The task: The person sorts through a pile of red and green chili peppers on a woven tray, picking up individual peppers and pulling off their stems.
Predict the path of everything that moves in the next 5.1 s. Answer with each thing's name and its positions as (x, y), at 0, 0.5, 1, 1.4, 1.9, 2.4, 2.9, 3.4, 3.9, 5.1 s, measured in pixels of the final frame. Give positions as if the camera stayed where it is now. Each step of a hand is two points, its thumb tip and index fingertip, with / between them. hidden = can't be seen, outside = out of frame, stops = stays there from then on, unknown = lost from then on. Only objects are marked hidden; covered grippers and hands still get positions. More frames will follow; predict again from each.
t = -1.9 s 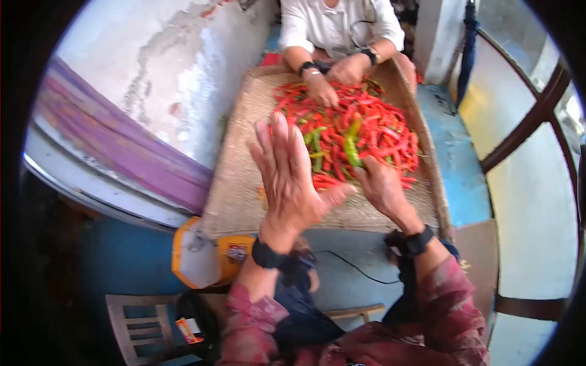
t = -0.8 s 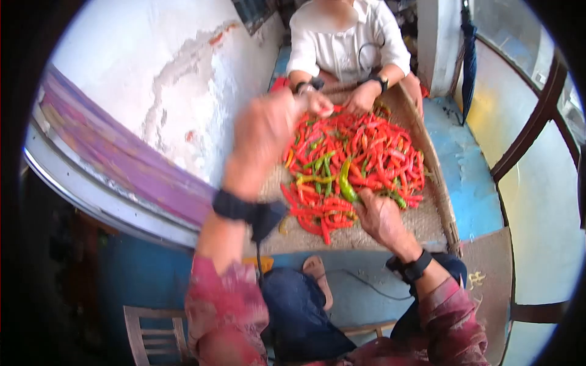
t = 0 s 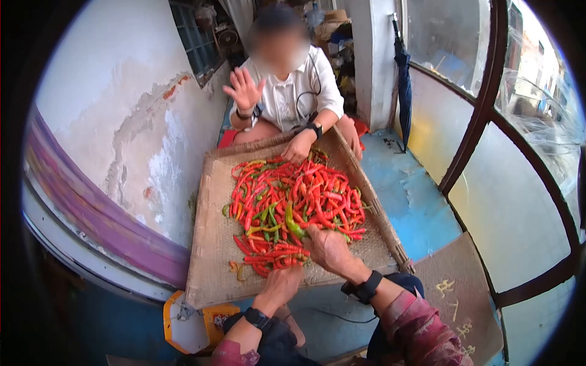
large light-green chili pepper: (292, 221) (322, 184) (331, 196) stops
left hand: (299, 274)/(297, 273) (254, 230)/(243, 211) (208, 147)/(184, 116) (277, 232)/(270, 205) (279, 261)/(279, 247) (264, 228)/(257, 221) (276, 233)/(276, 222) (267, 229)/(272, 231) (272, 237)/(261, 223) (229, 257)/(229, 253)
right hand: (306, 240)/(314, 237) (328, 207)/(332, 198) (314, 222)/(316, 206) (310, 230)/(316, 225) (309, 235)/(315, 230) (304, 241)/(303, 236) (285, 248)/(290, 243) (301, 210)/(313, 195) (307, 192)/(307, 192) (280, 246)/(284, 247)

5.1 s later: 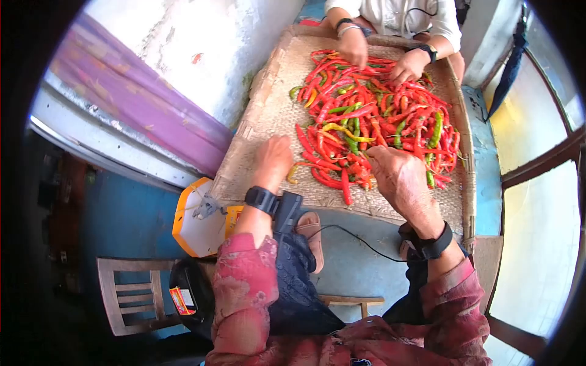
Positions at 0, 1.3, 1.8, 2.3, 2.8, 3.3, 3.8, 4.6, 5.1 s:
orange-red chili pepper: hidden (365, 176) (348, 138) hidden hidden hidden hidden hidden hidden
slender red chili pepper: hidden hidden hidden hidden hidden hidden hidden (362, 134) (384, 130)
yellow-green chili pepper: hidden hidden hidden hidden hidden hidden hidden (349, 138) (325, 124)
left hand: (285, 150)/(286, 146) (359, 180)/(366, 163) (346, 136)/(346, 132) (346, 137)/(344, 137) (355, 143)/(348, 134) (359, 156)/(365, 145) (380, 164)/(384, 157) (367, 141)/(359, 130) (342, 129)/(335, 119)
right hand: (375, 161)/(379, 164) (390, 130)/(396, 116) (373, 158)/(377, 147) (385, 153)/(390, 159) (403, 137)/(406, 125) (382, 166)/(382, 155) (421, 135)/(426, 116) (381, 159)/(381, 144) (399, 143)/(403, 142)

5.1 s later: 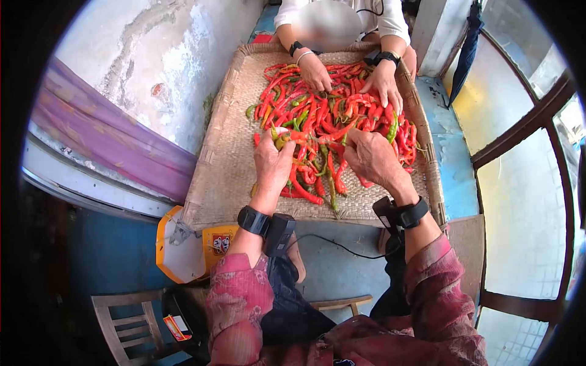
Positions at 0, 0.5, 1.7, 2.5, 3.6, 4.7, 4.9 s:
yellow-green chili pepper: (277, 140) (284, 137) (306, 143) (428, 157) hidden (331, 148) (345, 156)
red chili pepper: (297, 136) (297, 138) hidden (431, 124) (423, 157) hidden hidden
left hand: (293, 142)/(286, 133) (298, 140)/(288, 135) (306, 145)/(305, 132) (440, 161)/(450, 115) unknown
right hand: (349, 146)/(354, 145) (358, 144)/(363, 145) (353, 143)/(354, 141) (437, 136)/(428, 146) (428, 167)/(423, 171) (385, 151)/(389, 136) (362, 172)/(361, 162)

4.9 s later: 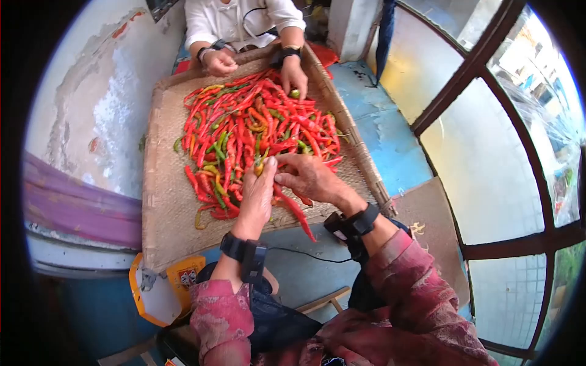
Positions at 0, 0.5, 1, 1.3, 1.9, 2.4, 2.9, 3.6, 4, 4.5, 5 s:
yellow-green chili pepper: (259, 167) (297, 212) (265, 186) (244, 168) (232, 165) (243, 174) (263, 149) (299, 128) stops
long pointed red chili pepper: (299, 216) (306, 225) (298, 191) (252, 160) hidden hidden hidden hidden hidden hidden hidden
curved red chili pepper: hidden hidden hidden hidden hidden hidden hidden (248, 158) (296, 118) hidden hidden
curved light-green chili pepper: hidden hidden hidden hidden hidden hidden hidden hidden (225, 148) (244, 146) (271, 122)
left hand: (270, 159)/(278, 161) (292, 212)/(299, 203) (284, 198)/(290, 191) (261, 160)/(261, 159) (245, 156)/(249, 154) (231, 154)/(244, 156) (234, 158)/(235, 153) (259, 159)/(256, 156) (224, 159)/(216, 146) (232, 152)/(231, 142) (234, 177)/(236, 170)
right hand: (278, 178)/(277, 168) (314, 141)/(313, 137) (305, 126)/(305, 113) (260, 176)/(258, 161) (252, 192)/(251, 178) (283, 134)/(291, 125) (277, 168)/(281, 163) (270, 172)/(273, 163) (287, 131)/(290, 122) (269, 155)/(270, 131) (287, 125)/(286, 119)

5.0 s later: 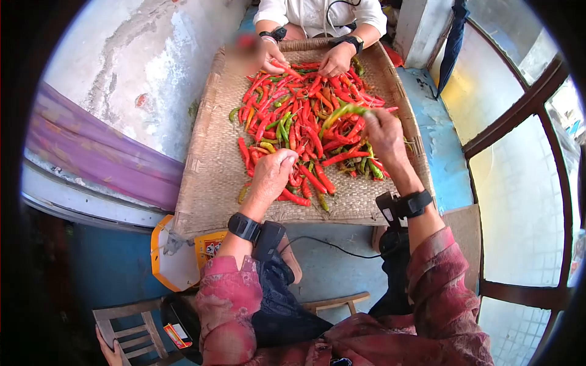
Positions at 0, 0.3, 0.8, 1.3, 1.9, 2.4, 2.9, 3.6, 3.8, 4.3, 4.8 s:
red chili pepper: hidden hidden hidden hidden hidden hidden hidden (315, 144) (329, 137) hidden hidden
left hand: (294, 160)/(297, 154) (314, 156)/(319, 128) (313, 149)/(317, 122) (339, 163)/(337, 156) (304, 145)/(300, 137) (301, 148)/(300, 139) (291, 137)/(295, 151) (321, 142)/(326, 146) (320, 137)/(325, 141) (306, 149)/(308, 136) (309, 161)/(308, 152)
right hand: (360, 121)/(360, 114) (339, 145)/(329, 135) (330, 152)/(324, 140) (362, 132)/(364, 132) (348, 137)/(351, 133) (336, 150)/(341, 145) (326, 153)/(331, 151) (328, 153)/(328, 144) (346, 140)/(342, 139) (346, 144)/(346, 122) (325, 156)/(322, 147)

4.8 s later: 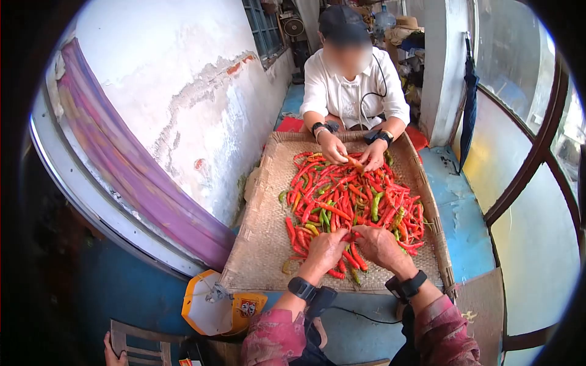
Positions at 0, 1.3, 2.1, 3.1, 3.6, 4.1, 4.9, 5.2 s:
small green chili pepper: hidden hidden hidden hidden (336, 231) (371, 210) hidden hidden
tapered orange-red chili pepper: hidden hidden hidden hidden (323, 230) (323, 230) (334, 229) (336, 224)
left hand: (347, 242)/(346, 234) (349, 251)/(354, 247) (323, 234)/(323, 224) (333, 243)/(338, 228) (340, 231)/(340, 226) (337, 226)/(339, 230) (345, 237)/(346, 238) (350, 230)/(355, 232)
right hand: (360, 238)/(357, 231) (363, 237)/(362, 230) (393, 203)/(399, 187) (383, 209)/(389, 194) (343, 246)/(345, 235) (362, 220)/(367, 226) (395, 193)/(411, 178) (349, 242)/(347, 228)

